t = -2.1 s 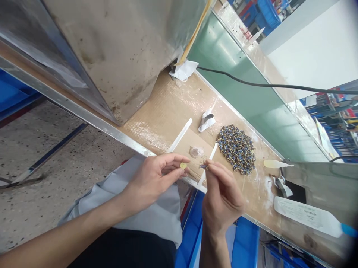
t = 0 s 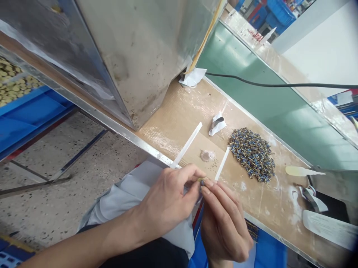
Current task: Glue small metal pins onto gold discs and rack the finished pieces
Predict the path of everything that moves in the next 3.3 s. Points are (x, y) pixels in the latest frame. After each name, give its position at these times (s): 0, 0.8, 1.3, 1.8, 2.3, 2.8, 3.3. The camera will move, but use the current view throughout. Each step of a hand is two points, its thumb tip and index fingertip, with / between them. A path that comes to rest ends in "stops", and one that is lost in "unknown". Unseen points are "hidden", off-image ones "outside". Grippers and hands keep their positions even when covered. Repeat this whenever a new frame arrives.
small gold disc: (201, 181) (201, 185) (205, 191) (222, 207) hidden hidden hidden
small blue and gold metal pin: (202, 184) (203, 193) (206, 198) (221, 213) (244, 238) hidden hidden
left hand: (199, 184)/(210, 182) (198, 187)/(205, 192) (199, 192)/(201, 201) (218, 208)/(212, 214) (229, 235)/(216, 224) (221, 229)/(210, 222) (219, 225)/(208, 219)
right hand: (204, 194)/(204, 190) (205, 189)/(203, 184) (207, 194)/(207, 194) (221, 216)/(229, 210) (245, 233)/(241, 233) (230, 224)/(229, 225) (232, 225)/(231, 226)

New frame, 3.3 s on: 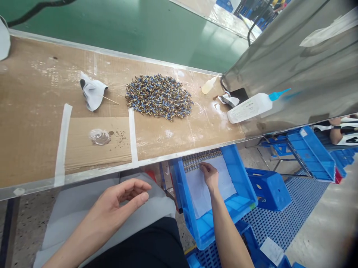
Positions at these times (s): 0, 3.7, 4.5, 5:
small blue and gold metal pin: hidden (109, 142) (78, 141) (73, 137)
right hand: (201, 163)/(202, 164) (116, 141)/(109, 140) (88, 138)/(75, 139) (82, 134)/(72, 133)

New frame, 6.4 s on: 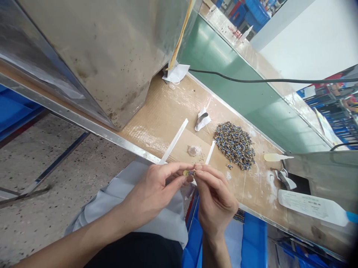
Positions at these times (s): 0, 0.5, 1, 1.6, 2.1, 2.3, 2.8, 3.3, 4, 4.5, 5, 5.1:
small gold disc: (186, 173) (185, 174) (184, 176) (184, 176) (186, 177) (188, 181) (201, 190) (218, 204) hidden hidden hidden hidden
small blue and gold metal pin: (191, 172) (190, 174) (189, 176) (185, 180) (188, 183) (188, 188) (201, 198) (218, 210) (221, 215) hidden hidden hidden
left hand: (189, 177)/(198, 167) (188, 178)/(199, 166) (187, 179)/(199, 171) (182, 180)/(194, 169) (183, 179)/(189, 179) (184, 181)/(191, 182) (196, 191)/(197, 199) (215, 206)/(209, 208) (204, 211)/(197, 206) (205, 208)/(195, 203) (199, 205)/(192, 203) (199, 203)/(193, 203)
right hand: (198, 176)/(195, 174) (196, 178)/(194, 176) (197, 181)/(192, 180) (188, 190)/(184, 187) (197, 182)/(196, 176) (193, 183)/(190, 179) (203, 194)/(203, 192) (226, 211)/(223, 207) (225, 215)/(223, 217) (222, 214)/(221, 216) (234, 217)/(229, 221) (266, 233)/(253, 229)

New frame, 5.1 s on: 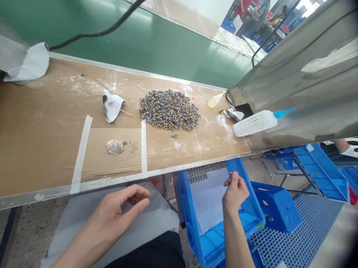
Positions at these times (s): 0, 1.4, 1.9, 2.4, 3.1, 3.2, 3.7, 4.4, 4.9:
small blue and gold metal pin: (174, 136) hidden hidden (169, 144) (134, 147) (126, 147) (112, 148) (111, 148) (115, 145)
small gold disc: hidden hidden hidden outside (56, 188) (56, 188) (51, 188) (56, 186) (60, 185)

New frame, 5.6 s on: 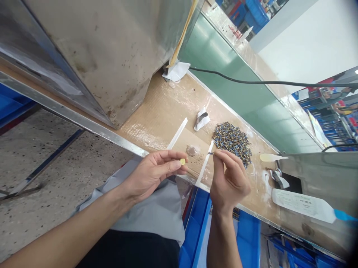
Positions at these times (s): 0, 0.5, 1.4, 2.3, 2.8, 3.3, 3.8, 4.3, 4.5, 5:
small blue and gold metal pin: (211, 153) (198, 172) (196, 174) (192, 179) (194, 186) (199, 192) (217, 212) hidden hidden hidden
small gold disc: (183, 162) (191, 171) (193, 173) (192, 174) (192, 179) (197, 183) (216, 210) hidden hidden hidden
left hand: (185, 163)/(186, 158) (194, 172)/(193, 167) (198, 174)/(199, 168) (189, 177)/(195, 166) (185, 180)/(196, 168) (191, 183)/(205, 172) (211, 205)/(203, 187) (214, 209)/(204, 196) (215, 206)/(204, 197) (209, 202)/(201, 195)
right hand: (216, 156)/(214, 153) (204, 175)/(203, 172) (204, 181)/(202, 178) (191, 189)/(191, 187) (200, 185)/(200, 179) (203, 186)/(204, 186) (220, 212)/(216, 209) (224, 213)/(224, 215) (221, 212)/(221, 213) (232, 215)/(227, 217)

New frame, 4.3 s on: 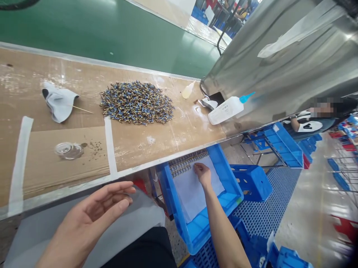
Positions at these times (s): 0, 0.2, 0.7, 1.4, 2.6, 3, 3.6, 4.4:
small blue and gold metal pin: hidden hidden hidden hidden hidden hidden (126, 148) (40, 158)
left hand: (132, 196)/(130, 188) (129, 194)/(128, 188) (121, 195)/(125, 190) (81, 212)/(95, 202) unknown
right hand: (195, 163)/(196, 164) (193, 164)/(195, 164) (198, 161)/(197, 165) (142, 127)/(138, 130) unknown

